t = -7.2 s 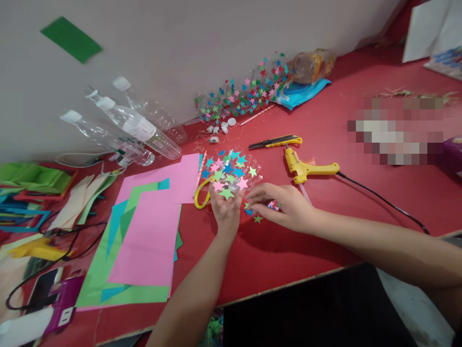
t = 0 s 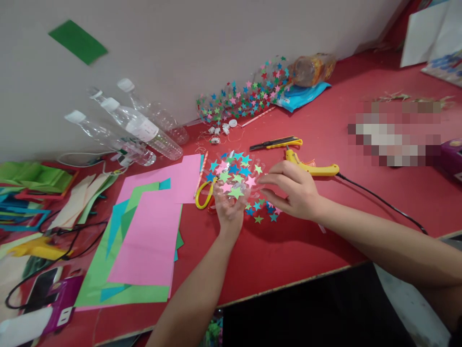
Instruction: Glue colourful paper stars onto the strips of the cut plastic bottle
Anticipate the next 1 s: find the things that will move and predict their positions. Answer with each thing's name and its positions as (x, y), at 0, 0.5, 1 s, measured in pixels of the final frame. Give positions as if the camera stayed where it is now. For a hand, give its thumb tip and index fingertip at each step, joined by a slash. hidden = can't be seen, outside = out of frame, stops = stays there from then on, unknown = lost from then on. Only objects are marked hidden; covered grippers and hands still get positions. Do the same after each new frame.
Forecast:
left hand: (249, 188)/(226, 178) (245, 192)/(223, 177) (241, 189)/(214, 180)
right hand: (264, 188)/(258, 184) (259, 206)/(250, 202) (254, 205)/(256, 209)

